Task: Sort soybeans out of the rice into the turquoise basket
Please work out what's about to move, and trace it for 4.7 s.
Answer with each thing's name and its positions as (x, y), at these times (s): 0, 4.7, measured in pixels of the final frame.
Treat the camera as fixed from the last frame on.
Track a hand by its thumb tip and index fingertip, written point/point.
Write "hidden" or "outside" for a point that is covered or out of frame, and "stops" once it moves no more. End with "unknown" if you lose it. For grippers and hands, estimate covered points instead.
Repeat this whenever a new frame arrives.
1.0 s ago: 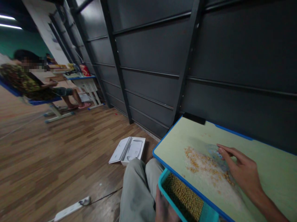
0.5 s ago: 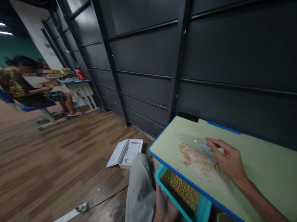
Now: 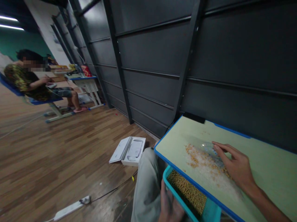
turquoise plastic basket: (190, 195) (172, 186)
clear plastic protractor: (212, 153) (192, 133)
left hand: (167, 179)/(181, 173) (154, 173)/(161, 168)
right hand: (216, 149)/(213, 145) (194, 132)/(190, 130)

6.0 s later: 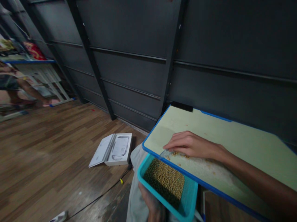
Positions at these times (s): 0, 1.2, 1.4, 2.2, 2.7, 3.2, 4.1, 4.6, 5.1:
clear plastic protractor: (167, 152) (175, 152) (183, 153) (181, 157) (177, 159) (167, 135) (160, 148) (185, 113) (180, 126)
right hand: (172, 152)/(163, 151) (178, 149)/(170, 145) (187, 149)/(181, 144) (184, 152)/(178, 147) (182, 154)/(175, 148) (168, 130)/(163, 128) (163, 141)/(155, 140) (185, 109)/(182, 108) (181, 122)/(177, 122)

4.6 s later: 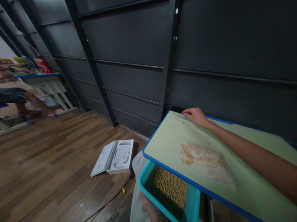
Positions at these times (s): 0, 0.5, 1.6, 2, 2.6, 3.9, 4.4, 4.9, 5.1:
clear plastic protractor: (185, 117) (179, 132) (180, 156) (180, 158) (174, 161) (175, 143) (185, 155) (184, 157) (183, 159)
right hand: (184, 114)/(182, 113) (180, 127)/(176, 127) (183, 151)/(177, 148) (182, 153)/(176, 149) (176, 157)/(169, 154) (179, 138)/(174, 137) (188, 150)/(182, 147) (186, 152)/(180, 149) (185, 153)/(179, 150)

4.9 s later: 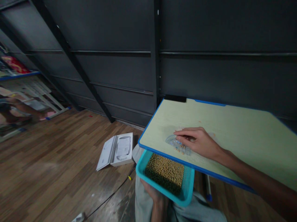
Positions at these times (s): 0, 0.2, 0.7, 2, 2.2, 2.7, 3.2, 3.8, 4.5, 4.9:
clear plastic protractor: (177, 143) (176, 144) (174, 147) (173, 148) (173, 148) (171, 150) (177, 140) (178, 140) (175, 143) (178, 139)
right hand: (179, 138)/(173, 136) (178, 139)/(172, 137) (175, 142)/(171, 140) (175, 143)/(169, 140) (175, 143)/(168, 140) (173, 145)/(166, 142) (179, 136)/(173, 133) (181, 135)/(174, 133) (177, 139)/(172, 136) (181, 136)/(174, 134)

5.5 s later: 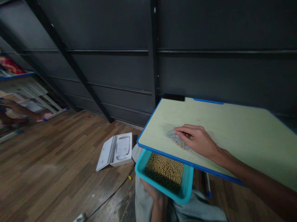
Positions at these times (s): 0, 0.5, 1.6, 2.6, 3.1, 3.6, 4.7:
clear plastic protractor: (177, 138) (175, 142) (168, 147) (178, 136) (176, 138) (173, 142) (176, 139)
right hand: (180, 134)/(173, 132) (177, 137)/(171, 135) (168, 143)/(162, 141) (181, 132)/(175, 130) (179, 134)/(172, 132) (176, 138)/(170, 135) (180, 134)/(172, 132)

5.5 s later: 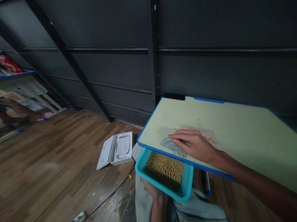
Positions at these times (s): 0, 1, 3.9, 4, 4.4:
clear plastic protractor: (172, 146) (171, 148) (186, 126) (185, 126) (180, 127)
right hand: (174, 141)/(168, 139) (173, 143)/(167, 141) (188, 120)/(184, 120) (187, 120)/(182, 120) (182, 121)/(177, 120)

